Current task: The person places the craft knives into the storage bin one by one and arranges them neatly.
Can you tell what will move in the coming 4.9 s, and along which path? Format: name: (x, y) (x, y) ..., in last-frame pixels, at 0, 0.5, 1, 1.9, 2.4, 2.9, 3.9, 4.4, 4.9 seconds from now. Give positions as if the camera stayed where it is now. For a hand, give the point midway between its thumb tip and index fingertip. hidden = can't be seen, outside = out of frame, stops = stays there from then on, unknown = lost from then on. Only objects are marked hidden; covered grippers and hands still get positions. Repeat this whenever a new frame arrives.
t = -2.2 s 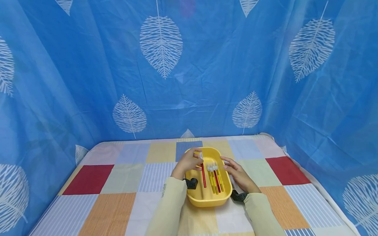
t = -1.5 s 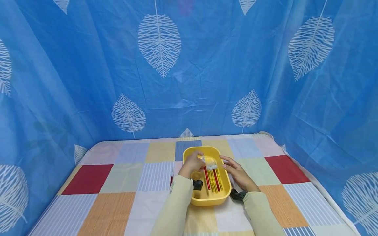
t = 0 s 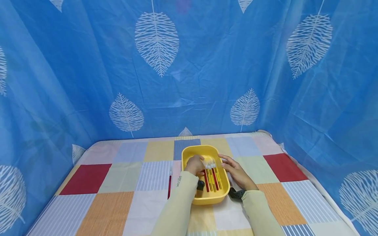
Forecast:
left hand: (205, 164) (206, 161) (210, 160) (195, 152) (183, 150) (174, 154) (172, 169) stops

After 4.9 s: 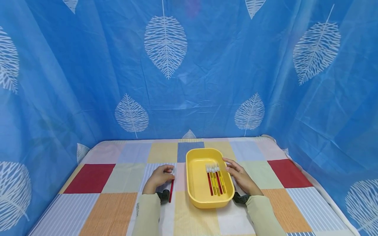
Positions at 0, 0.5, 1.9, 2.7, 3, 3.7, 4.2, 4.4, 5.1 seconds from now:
red craft knife with clear cap: (172, 185) (171, 184) (173, 169) (184, 170) (189, 171) (201, 174) (205, 173) (206, 175) (209, 179)
left hand: (175, 174) (174, 171) (175, 153) (185, 152) (191, 153) (202, 156) (206, 157) (206, 158) (208, 164)

